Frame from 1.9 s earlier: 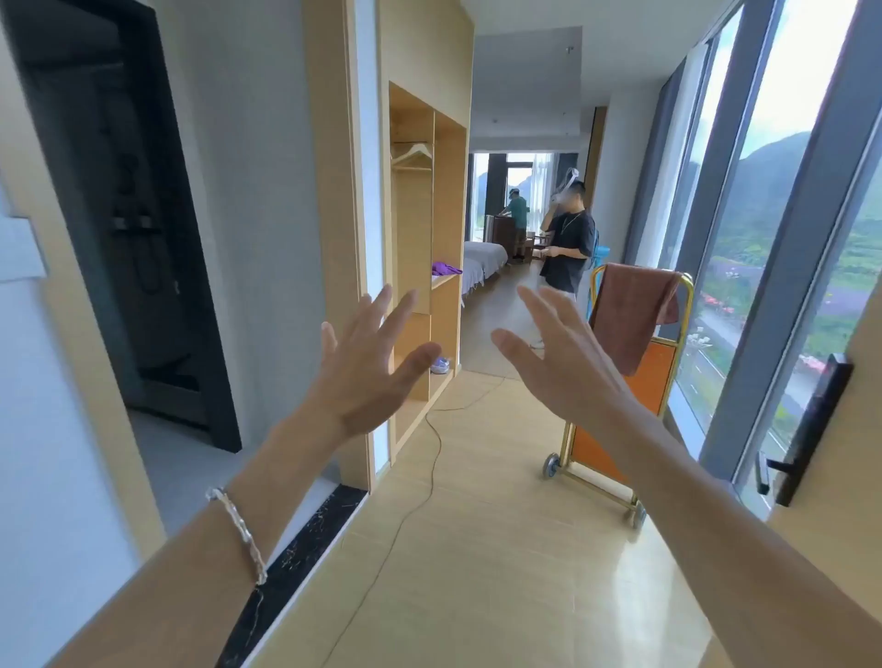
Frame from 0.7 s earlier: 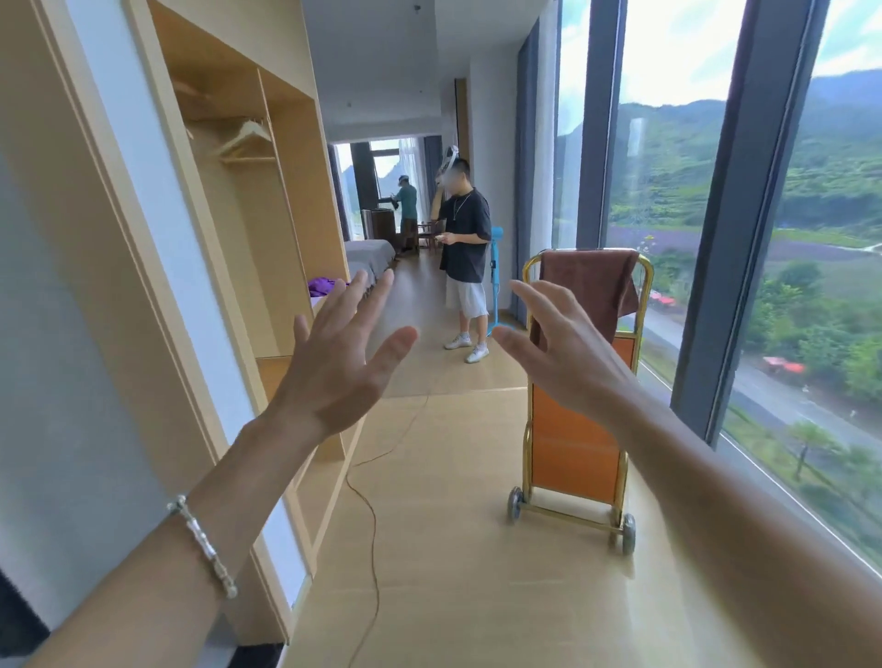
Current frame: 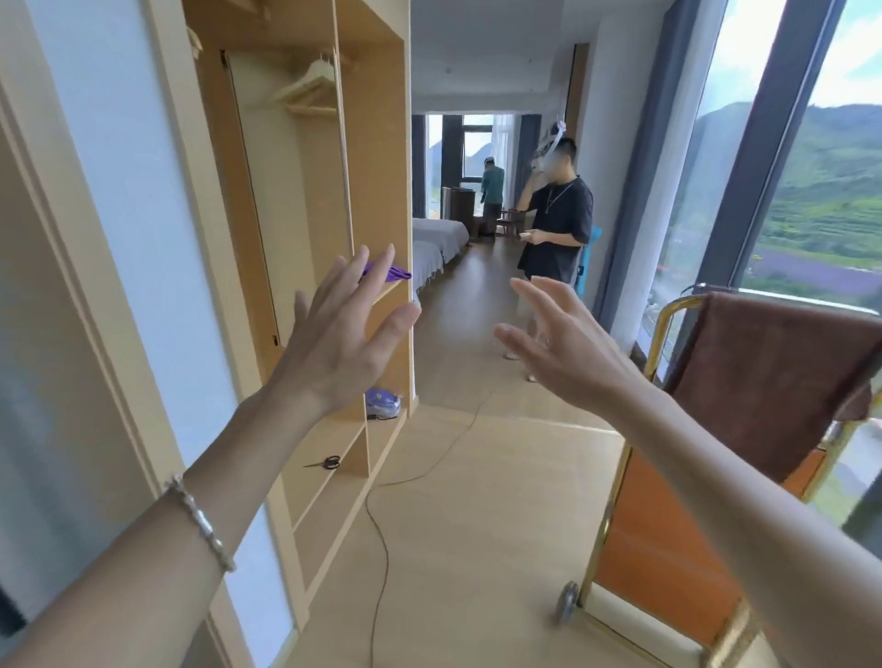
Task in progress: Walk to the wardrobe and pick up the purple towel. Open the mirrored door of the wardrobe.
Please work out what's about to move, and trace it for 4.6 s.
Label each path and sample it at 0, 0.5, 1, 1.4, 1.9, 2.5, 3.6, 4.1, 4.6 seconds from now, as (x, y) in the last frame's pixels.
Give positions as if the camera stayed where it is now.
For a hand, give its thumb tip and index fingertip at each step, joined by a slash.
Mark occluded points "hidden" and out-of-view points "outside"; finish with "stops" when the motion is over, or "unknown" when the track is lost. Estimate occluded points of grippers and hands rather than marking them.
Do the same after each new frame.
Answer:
purple towel: (391, 274) (391, 274) (391, 274) (391, 274) (391, 274) (391, 274) (377, 276) (377, 281) (382, 224)
left hand: (412, 302)/(392, 243) (448, 231)/(443, 204) (463, 209)/(455, 192) (433, 208)/(424, 195) (413, 197)/(405, 188) (377, 212)/(363, 204) (372, 242)/(357, 238) (376, 243)/(361, 239) (386, 208)/(366, 201)
right hand: (495, 323)/(512, 273) (504, 248)/(520, 226) (496, 223)/(505, 209) (457, 218)/(461, 207) (435, 209)/(439, 200) (383, 225)/(377, 220) (375, 276)/(363, 264) (373, 275)/(366, 268) (375, 219)/(370, 209)

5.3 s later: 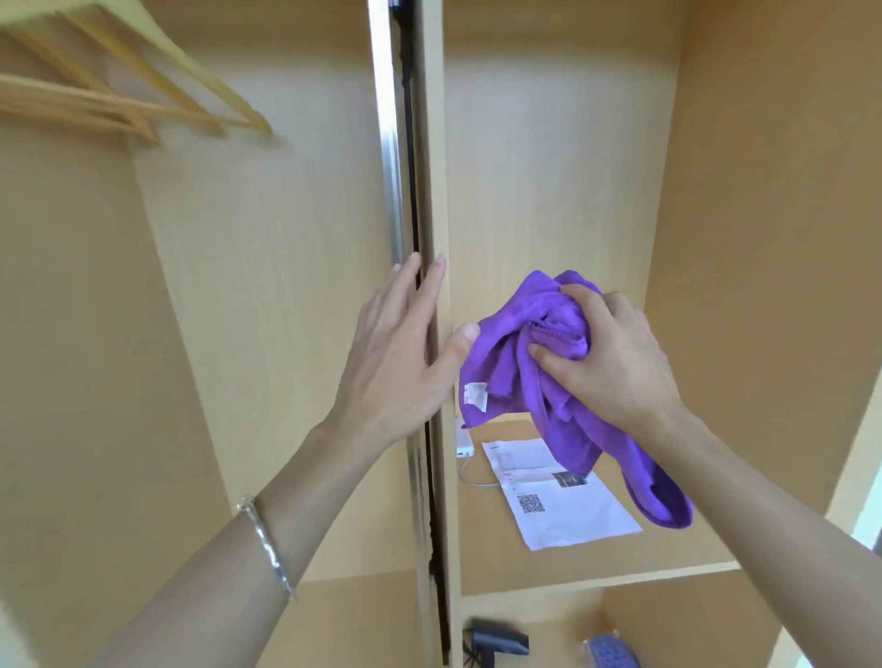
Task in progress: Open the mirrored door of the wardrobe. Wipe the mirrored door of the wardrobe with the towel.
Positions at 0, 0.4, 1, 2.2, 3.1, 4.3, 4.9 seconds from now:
purple towel: (551, 379) (525, 376) (598, 400) (626, 393) (631, 387) (780, 409) (832, 369)
metal-framed mirrored door: (407, 358) (406, 353) (404, 352) (401, 384) (403, 390) (443, 386) (406, 353)
left hand: (471, 322)/(441, 250) (407, 291)/(369, 237) (409, 276)/(386, 248) (417, 329)/(360, 225) (430, 381)/(371, 238) (671, 382)/(528, 224) (702, 306)/(639, 193)
right hand: (537, 342)/(555, 290) (507, 337)/(528, 283) (560, 358)/(576, 299) (562, 326)/(596, 237) (580, 317)/(612, 237) (687, 318)/(727, 225) (750, 310)/(783, 238)

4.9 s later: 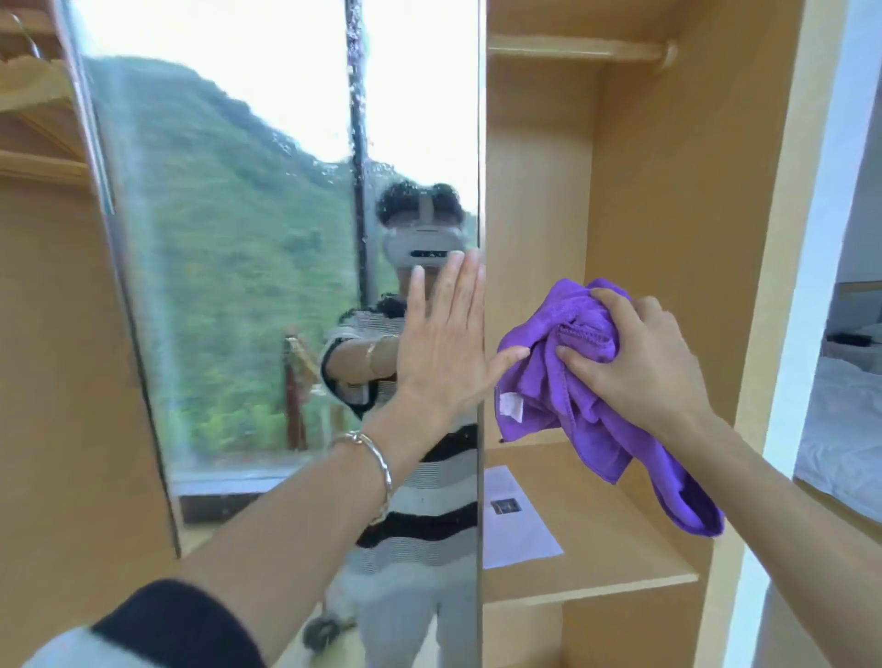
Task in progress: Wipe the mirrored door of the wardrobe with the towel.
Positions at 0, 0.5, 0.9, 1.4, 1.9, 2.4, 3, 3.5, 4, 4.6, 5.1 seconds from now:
purple towel: (586, 386) (539, 357) (465, 289) (256, 256) (259, 256) (259, 256) (251, 264) (180, 56) (195, 235) (272, 269) (340, 155)
metal-framed mirrored door: (310, 379) (304, 383) (308, 372) (289, 373) (273, 348) (280, 341) (271, 344) (263, 338) (274, 335) stops
left hand: (526, 341)/(475, 255) (505, 335)/(473, 258) (386, 281)/(335, 209) (159, 249)/(96, 176) (136, 227)/(74, 158) (87, 197)/(132, 215) (91, 234)/(61, 184) (84, 241)/(65, 188) (97, 244)/(162, 252) (75, 240)/(79, 199) (81, 246)/(64, 201)
right hand: (564, 343)/(590, 290) (517, 327)/(543, 276) (452, 268)/(486, 194) (196, 246)/(240, 159) (169, 277)/(228, 172) (182, 257)/(224, 171) (169, 326)/(197, 207) (48, 20)/outside (105, 264)/(114, 188) (229, 333)/(205, 240) (300, 163)/(315, 94)

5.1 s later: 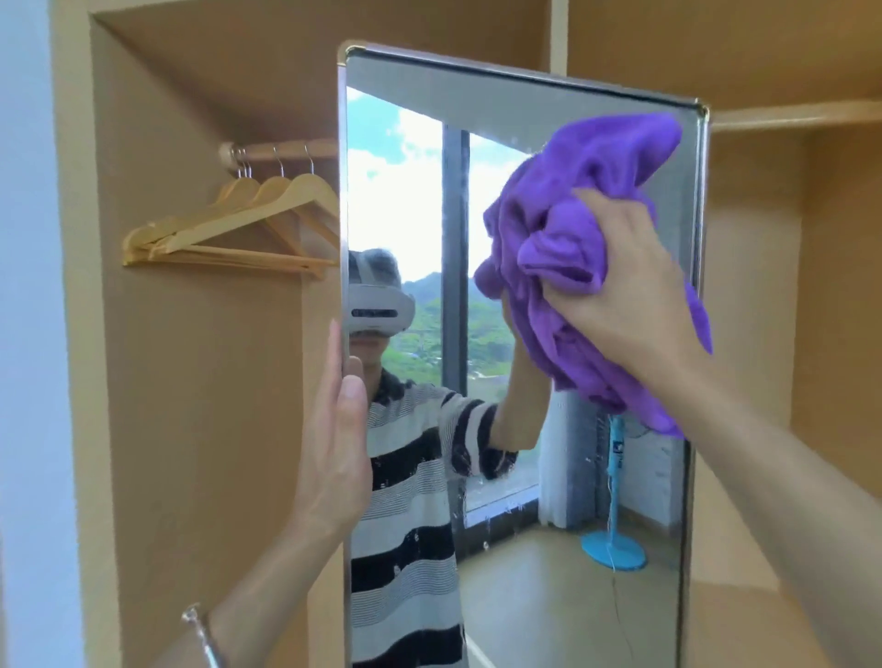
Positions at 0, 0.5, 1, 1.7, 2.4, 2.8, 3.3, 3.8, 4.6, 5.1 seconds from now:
purple towel: (590, 262) (623, 315) (660, 312) (671, 397) (486, 400) (686, 420) (459, 446) (578, 437) (428, 499) (654, 495)
metal-framed mirrored door: (521, 475) (524, 463) (533, 463) (540, 475) (528, 465) (541, 477) (533, 474) (531, 486) (524, 496) (529, 499)
left hand: (355, 371)/(334, 319) (372, 373)/(335, 315) (389, 367)/(334, 313) (401, 366)/(343, 313) (355, 359)/(357, 323) (379, 371)/(339, 325) (358, 380)/(356, 341) (365, 445)/(346, 390) (338, 463)/(412, 466) (339, 473)/(343, 427)
right hand: (543, 271)/(568, 200) (572, 317)/(604, 245) (623, 301)/(647, 268) (601, 390)/(635, 320) (439, 442)/(447, 380) (659, 404)/(673, 357) (393, 482)/(402, 418) (520, 451)/(538, 394) (363, 544)/(371, 470) (607, 493)/(633, 438)

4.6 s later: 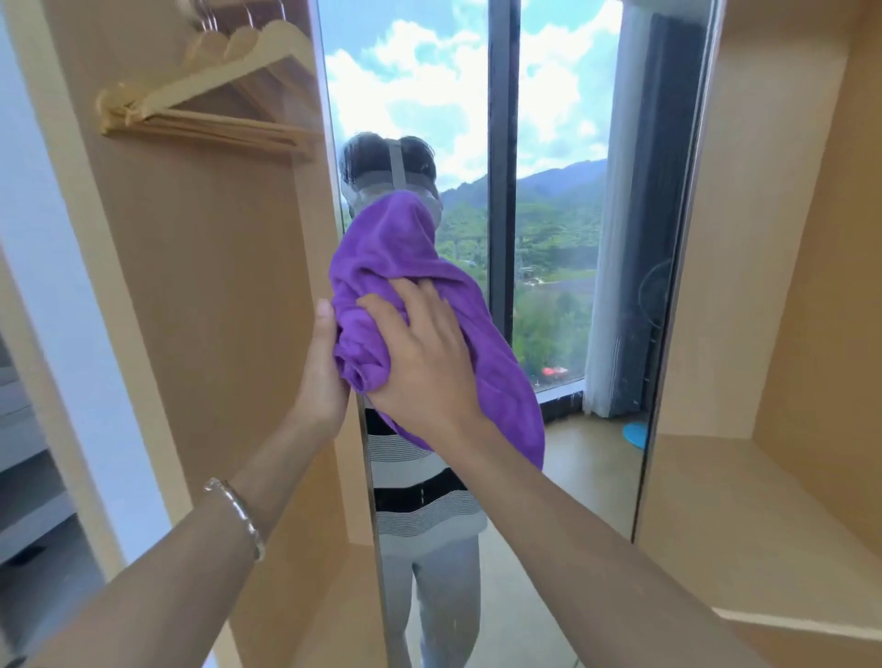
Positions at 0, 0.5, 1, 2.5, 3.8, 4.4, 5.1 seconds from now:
purple towel: (420, 331) (628, 322) (465, 328) (427, 282) (401, 114) (424, 212) (441, 221)
metal-framed mirrored door: (507, 324) (512, 328) (509, 328) (510, 314) (509, 310) (508, 305) (509, 281)
left hand: (336, 299)/(404, 301) (338, 308)/(339, 272) (330, 303)/(368, 274) (310, 232)/(372, 229) (302, 242)/(344, 222) (289, 163)/(369, 198) (312, 144)/(364, 199)
right hand: (365, 367)/(367, 306) (586, 325)/(614, 273) (400, 353)/(410, 307) (380, 287)/(380, 261) (343, 140)/(350, 83) (379, 245)/(373, 189) (401, 241)/(398, 204)

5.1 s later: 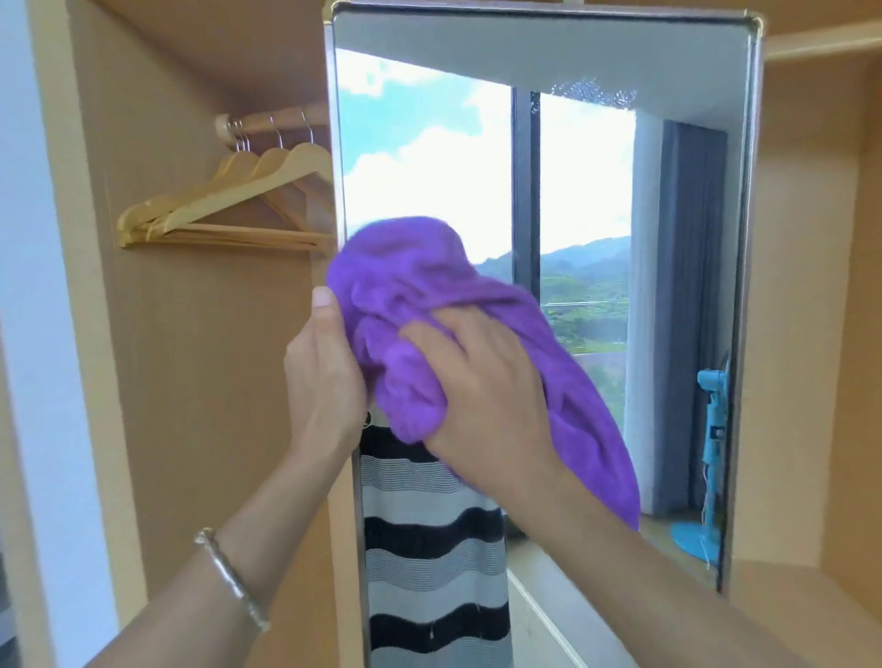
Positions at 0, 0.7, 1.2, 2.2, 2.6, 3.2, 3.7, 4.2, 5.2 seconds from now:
purple towel: (462, 358) (563, 213) (603, 317) (698, 224) (702, 217) (702, 318) (494, 128) (652, 161) (646, 256)
left hand: (320, 284)/(376, 334) (346, 300)/(339, 263) (348, 308)/(338, 267) (339, 307)/(321, 264) (333, 313)/(326, 269) (343, 312)/(319, 266) (350, 314)/(344, 274) (359, 324)/(344, 276) (327, 314)/(337, 288)
right hand: (416, 381)/(413, 339) (497, 234)/(512, 174) (548, 335)/(559, 274) (664, 189)/(677, 146) (678, 189)/(691, 148) (663, 299)/(676, 257) (411, 92)/(433, 58) (613, 122)/(637, 64) (606, 232)/(627, 181)

